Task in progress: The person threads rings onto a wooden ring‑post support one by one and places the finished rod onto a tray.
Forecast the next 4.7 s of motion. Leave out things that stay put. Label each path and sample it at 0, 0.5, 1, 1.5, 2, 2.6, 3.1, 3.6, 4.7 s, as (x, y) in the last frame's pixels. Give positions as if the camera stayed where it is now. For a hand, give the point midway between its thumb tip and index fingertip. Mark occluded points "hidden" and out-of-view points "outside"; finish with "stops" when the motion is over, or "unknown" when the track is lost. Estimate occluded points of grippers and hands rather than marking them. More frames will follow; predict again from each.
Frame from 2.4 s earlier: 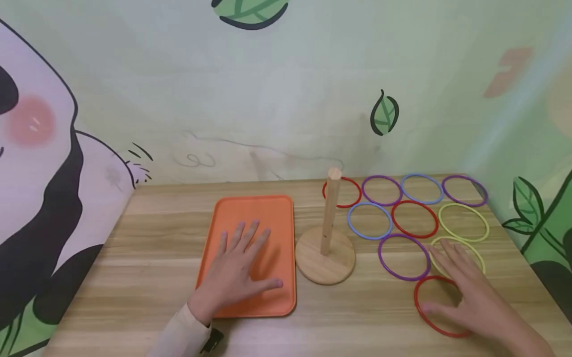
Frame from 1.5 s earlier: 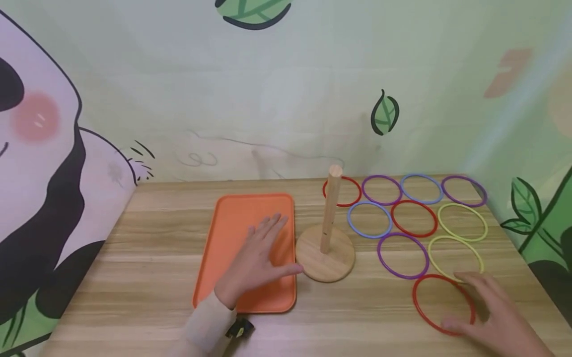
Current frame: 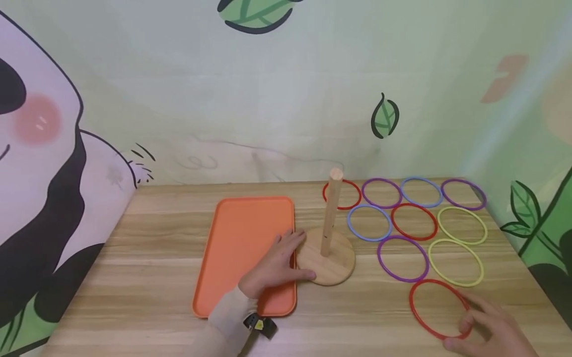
red plastic ring: (441, 309) (443, 305) (444, 299) (439, 288) (433, 282) (421, 272) (413, 262) (410, 251) (406, 229)
right hand: (434, 321) (441, 318) (439, 313) (437, 303) (432, 299) (420, 288) (414, 279) (412, 270) (411, 251)

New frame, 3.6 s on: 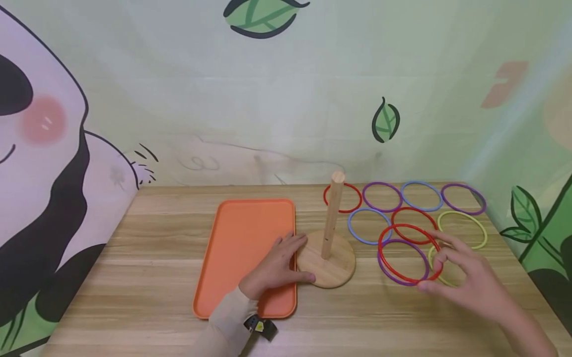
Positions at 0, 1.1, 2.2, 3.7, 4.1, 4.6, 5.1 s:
red plastic ring: (410, 254) (407, 231) (404, 200) (365, 177) (353, 180) (347, 188) (346, 195)
right hand: (413, 273) (412, 253) (412, 227) (377, 206) (366, 208) (361, 213) (356, 219)

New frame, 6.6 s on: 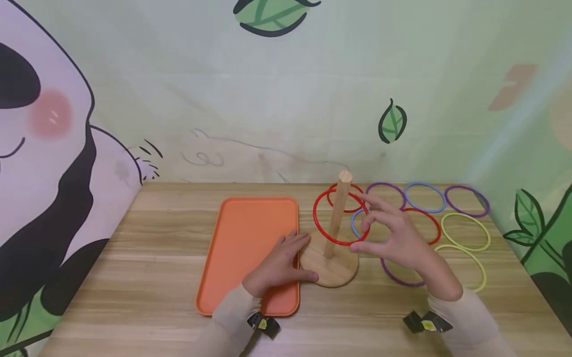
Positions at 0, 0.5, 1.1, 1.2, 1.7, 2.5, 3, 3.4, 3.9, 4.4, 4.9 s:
red plastic ring: (341, 217) (337, 225) (337, 231) (338, 232) (336, 237) (333, 246) (333, 250) (333, 252) stops
right hand: (352, 237) (347, 244) (344, 249) (345, 250) (342, 254) (338, 259) (338, 262) (337, 264) (335, 266) (331, 262) (331, 258)

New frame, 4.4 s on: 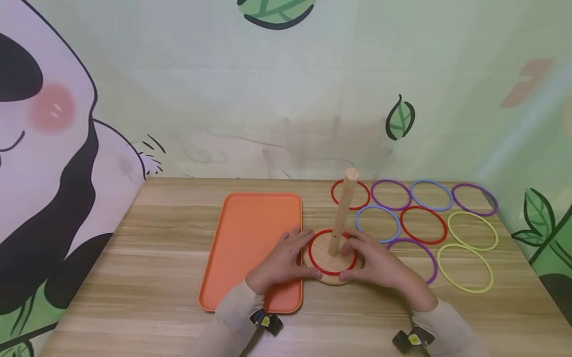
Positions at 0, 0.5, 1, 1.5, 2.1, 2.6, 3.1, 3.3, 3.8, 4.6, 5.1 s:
right hand: (334, 260) (335, 256) (361, 243) (403, 248) (449, 264) (452, 269) (449, 270) (449, 271) (452, 280) (455, 276) (457, 275)

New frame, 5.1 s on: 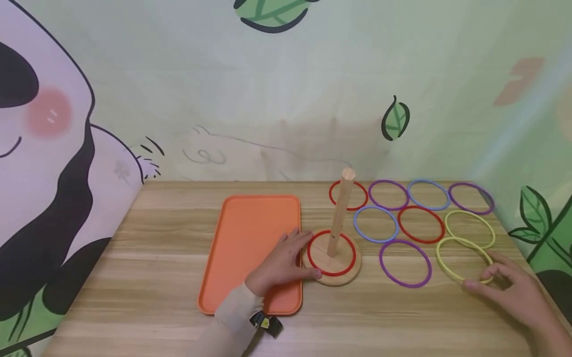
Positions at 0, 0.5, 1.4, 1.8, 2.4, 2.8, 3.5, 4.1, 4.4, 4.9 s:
yellow plastic ring: (465, 261) (464, 258) (460, 244) (456, 238) (452, 229) (451, 221) (448, 209) (450, 207) (450, 200) (447, 189)
right hand: (456, 274) (456, 271) (454, 258) (451, 253) (448, 245) (448, 238) (447, 229) (448, 226) (448, 221) (447, 212)

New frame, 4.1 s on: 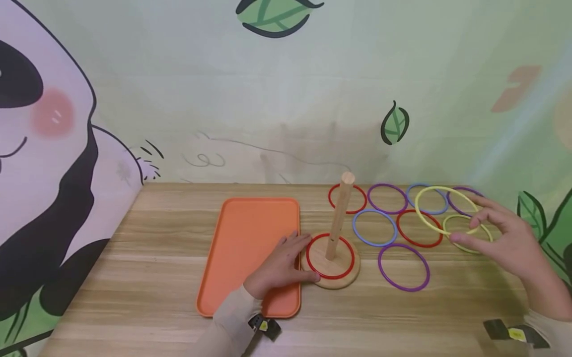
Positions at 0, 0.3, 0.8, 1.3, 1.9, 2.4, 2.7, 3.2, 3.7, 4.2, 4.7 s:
yellow plastic ring: (448, 211) (448, 204) (445, 193) (436, 182) (425, 172) (415, 167) (408, 165) (396, 164) (380, 166) (367, 173) (359, 183)
right hand: (446, 230) (446, 224) (445, 216) (438, 206) (428, 198) (423, 194) (418, 193) (407, 194) (393, 195) (378, 200) (370, 209)

